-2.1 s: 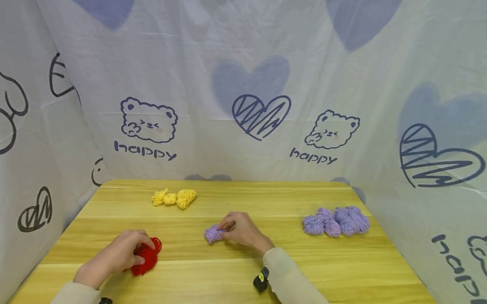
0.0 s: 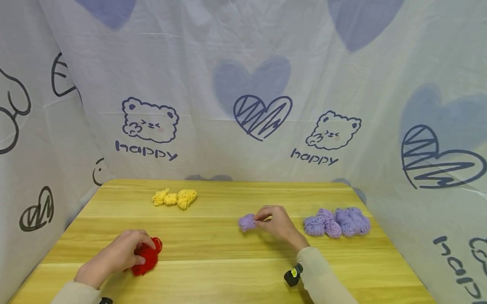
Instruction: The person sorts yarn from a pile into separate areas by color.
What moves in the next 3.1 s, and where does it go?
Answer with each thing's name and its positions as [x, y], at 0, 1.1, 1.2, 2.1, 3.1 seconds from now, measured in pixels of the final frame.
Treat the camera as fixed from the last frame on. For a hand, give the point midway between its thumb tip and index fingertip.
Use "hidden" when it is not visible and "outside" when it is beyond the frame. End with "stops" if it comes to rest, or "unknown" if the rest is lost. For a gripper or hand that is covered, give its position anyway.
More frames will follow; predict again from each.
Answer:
small purple yarn ball: [247, 223] [280, 223] [281, 223] [294, 226] [302, 227]
right hand: [251, 218] [282, 220] [284, 221] [295, 224] [304, 224]

